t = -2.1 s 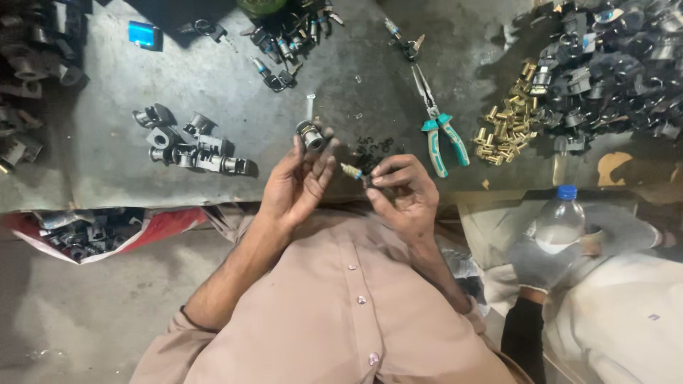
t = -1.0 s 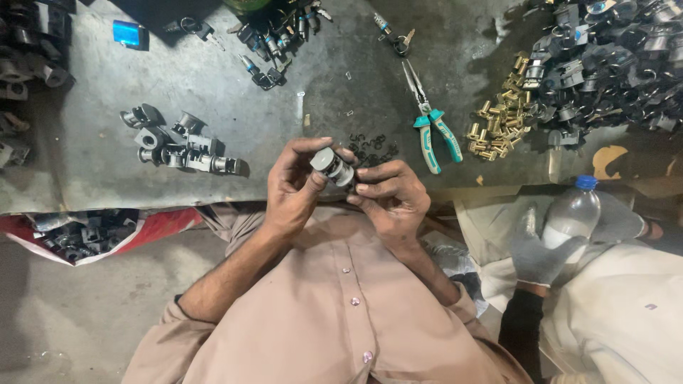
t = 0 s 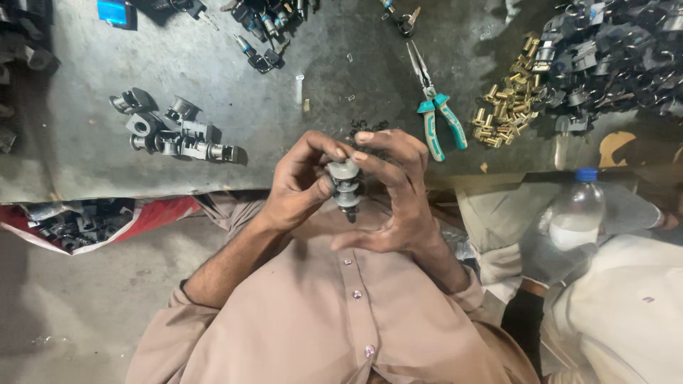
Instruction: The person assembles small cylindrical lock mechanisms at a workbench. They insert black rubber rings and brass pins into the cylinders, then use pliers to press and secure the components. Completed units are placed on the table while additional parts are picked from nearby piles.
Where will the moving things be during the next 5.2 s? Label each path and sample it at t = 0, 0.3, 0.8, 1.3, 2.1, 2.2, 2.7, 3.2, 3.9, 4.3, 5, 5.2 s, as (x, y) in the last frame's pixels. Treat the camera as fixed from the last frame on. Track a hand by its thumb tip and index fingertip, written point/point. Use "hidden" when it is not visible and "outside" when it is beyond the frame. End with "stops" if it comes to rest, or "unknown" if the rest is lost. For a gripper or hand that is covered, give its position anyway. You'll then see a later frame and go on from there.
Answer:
grey metal lock housing: (346, 183) (368, 190) (382, 199) (273, 138) (306, 167) (305, 167) (317, 167) (324, 179) (301, 174) (309, 173) (312, 193) (311, 198)
lock core with black-headed key: (351, 213) (385, 212) (399, 218) (271, 164) (294, 186) (293, 185) (304, 187) (313, 198) (288, 195) (296, 194) (298, 209) (298, 213)
teal-handled needle-nose pliers: (432, 102) (432, 102) (432, 102) (432, 102) (432, 102) (432, 102) (432, 102) (432, 102) (432, 102) (440, 118) (381, 202) (379, 203)
small black retaining ring: hidden hidden hidden hidden hidden hidden (354, 171) (336, 176) hidden hidden hidden hidden
left hand: (326, 184)/(338, 156) (352, 196)/(347, 165) (364, 205)/(354, 169) (255, 124)/(269, 121) (276, 145)/(311, 153) (275, 144)/(310, 152) (279, 144)/(323, 156) (285, 159)/(330, 171) (258, 154)/(300, 161) (268, 148)/(310, 161) (279, 167)/(318, 182) (288, 175)/(319, 191)
right hand: (331, 252)/(363, 155) (400, 308)/(402, 157) (443, 300)/(420, 172) (397, 212)/(397, 162) (391, 137)/(391, 128) (391, 136)/(391, 129) (362, 173)/(368, 165) (342, 185)/(371, 195) (366, 194)/(377, 181) (436, 141)/(452, 137) (385, 235)/(377, 219) (383, 237)/(377, 219)

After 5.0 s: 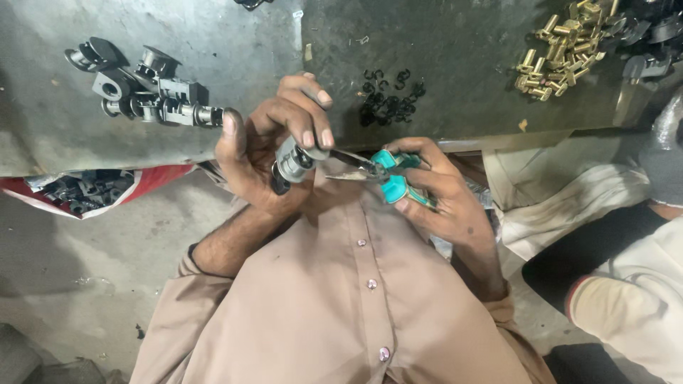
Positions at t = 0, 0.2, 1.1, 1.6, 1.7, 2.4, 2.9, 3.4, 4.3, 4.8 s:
grey metal lock housing: (298, 160) (296, 168) (321, 201) (352, 225) (350, 225) (338, 221) (337, 225) (337, 227) (346, 145) (373, 185)
lock core with black-headed key: (280, 182) (279, 189) (303, 215) hidden hidden hidden hidden hidden (369, 168) (405, 199)
teal-handled needle-nose pliers: (391, 175) (387, 178) (404, 197) (412, 217) (411, 219) (402, 218) (404, 219) (402, 221) (456, 65) (456, 65)
left hand: (246, 128)/(308, 142) (259, 140)/(309, 156) (268, 178)/(341, 200) (327, 214)/(376, 213) (324, 216)/(377, 215) (293, 215)/(353, 214) (289, 215)/(353, 222) (291, 218)/(346, 224) (340, 162)/(341, 132) (361, 196)/(370, 166)
right hand: (396, 204)/(386, 182) (394, 207)/(386, 183) (410, 223)/(407, 156) (407, 240)/(395, 200) (404, 244)/(391, 206) (403, 244)/(395, 177) (403, 245)/(394, 180) (394, 241)/(385, 181) (353, 168)/(375, 153) (426, 203)/(386, 186)

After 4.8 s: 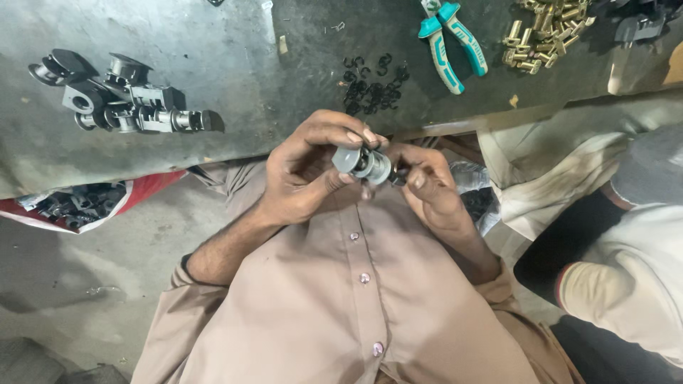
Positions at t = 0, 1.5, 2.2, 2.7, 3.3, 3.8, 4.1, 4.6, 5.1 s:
grey metal lock housing: (362, 163) (333, 142) (334, 153) (343, 156) (325, 152) (296, 120) (295, 119) (301, 129) (311, 130)
lock core with black-headed key: (398, 176) (358, 169) (346, 190) (349, 193) (324, 185) (307, 157) (316, 151) (322, 157) (324, 152)
teal-handled needle-nose pliers: (440, 20) (438, 77) (465, 160) (486, 155) (456, 152) (428, 123) (432, 124) (434, 135) (422, 145)
left hand: (350, 176)/(356, 143) (319, 154)/(335, 114) (319, 160)/(339, 125) (326, 160)/(351, 125) (309, 150)/(333, 126) (278, 124)/(295, 93) (279, 128)/(288, 91) (293, 144)/(297, 104) (311, 141)/(311, 109)
right hand: (420, 178)/(379, 165) (455, 102)/(425, 90) (459, 177)/(482, 157) (503, 161)/(516, 145) (488, 153)/(493, 132) (448, 124)/(460, 105) (470, 132)/(485, 112) (477, 148)/(487, 121) (474, 171)/(498, 137)

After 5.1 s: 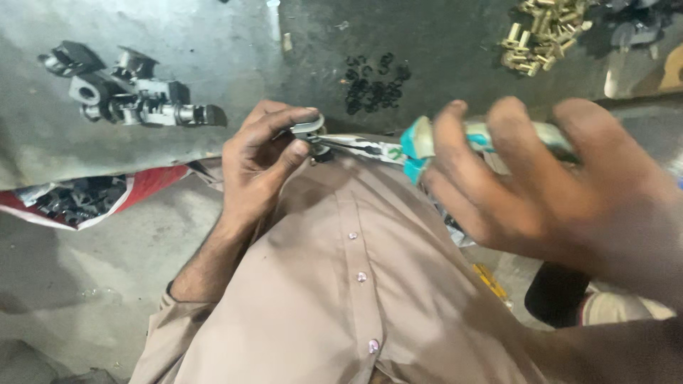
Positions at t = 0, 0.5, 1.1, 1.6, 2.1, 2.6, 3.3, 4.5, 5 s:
grey metal lock housing: (311, 135) (304, 115) (252, 101) (314, 104) (323, 129) (339, 144) (326, 144) (318, 128) (319, 146)
lock core with black-headed key: (322, 157) (317, 141) (284, 120) (337, 134) (347, 155) (369, 170) (341, 176) (319, 166) (317, 183)
teal-handled needle-nose pliers: (415, 153) (401, 119) (461, 59) (463, 24) (463, 24) (463, 24) (472, 25) (465, 150) (477, 157)
left hand: (310, 146)/(311, 116) (305, 125)/(303, 97) (251, 106)/(245, 81) (295, 112)/(304, 82) (304, 140)/(313, 116) (322, 156)/(329, 130) (306, 149)/(322, 127) (293, 131)/(319, 108) (296, 148)/(323, 128)
right hand: (464, 179)/(487, 147) (446, 117)/(460, 91) (471, 91)/(486, 62) (389, 127)/(406, 101) (352, 153)/(359, 146) (349, 164)/(373, 157) (467, 61)/(487, 35) (455, 152)/(482, 145) (478, 157)/(491, 144)

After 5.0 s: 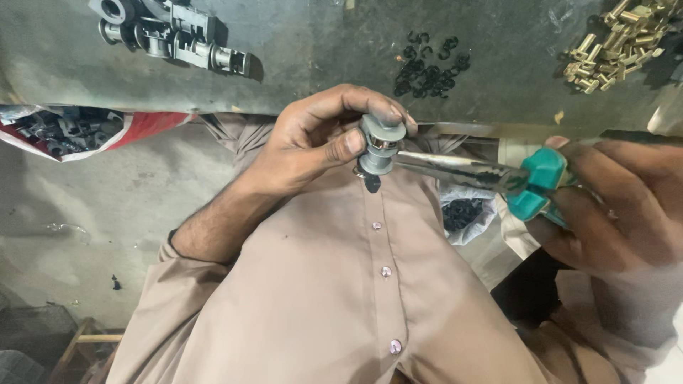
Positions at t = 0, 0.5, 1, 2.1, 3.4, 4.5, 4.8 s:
teal-handled needle-nose pliers: (536, 185) (531, 167) (525, 175) (552, 160) (511, 170) (520, 173) (517, 172)
left hand: (358, 142)/(385, 125) (361, 141)/(388, 119) (369, 144)/(398, 120) (366, 130)/(388, 108) (366, 134)/(395, 118) (371, 131)/(392, 119) (365, 129)/(386, 115)
right hand: (528, 182)/(547, 172) (512, 173)/(539, 166) (525, 182)/(559, 182) (542, 171)/(568, 157) (490, 191)/(534, 172) (519, 199)/(543, 169) (510, 183)/(548, 167)

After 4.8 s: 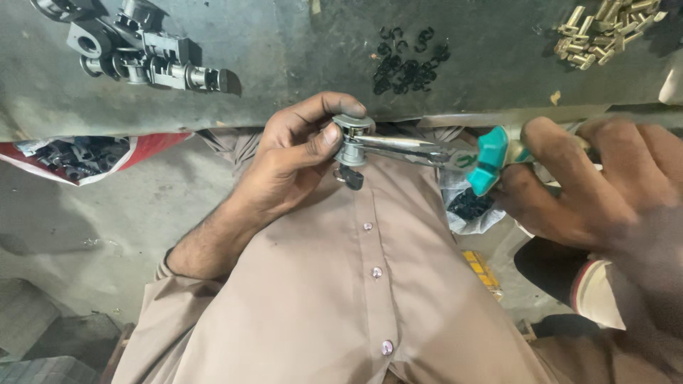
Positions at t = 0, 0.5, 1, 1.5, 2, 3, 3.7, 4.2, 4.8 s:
grey metal lock housing: (353, 139) (315, 87) (359, 106) (357, 121) (366, 142) (375, 192) (370, 166) (362, 151) (365, 151)
lock core with black-headed key: (350, 177) (326, 124) (383, 142) (371, 153) (391, 169) hidden hidden hidden (399, 172)
teal-handled needle-nose pliers: (489, 161) (517, 45) (507, 23) stops
left hand: (333, 131)/(358, 113) (294, 83)/(309, 58) (340, 121)/(341, 91) (337, 136)/(346, 109) (345, 154)/(355, 126) (348, 202)/(360, 168) (352, 179)/(358, 126) (348, 172)/(345, 108) (350, 178)/(345, 100)
right hand: (491, 171)/(527, 152) (506, 71)/(521, 62) (385, 163)/(404, 118) (377, 158)/(387, 134) (411, 161)/(377, 182) (407, 189)/(373, 192) (409, 182)/(385, 197) (390, 173)/(378, 167) (365, 171)/(394, 157)

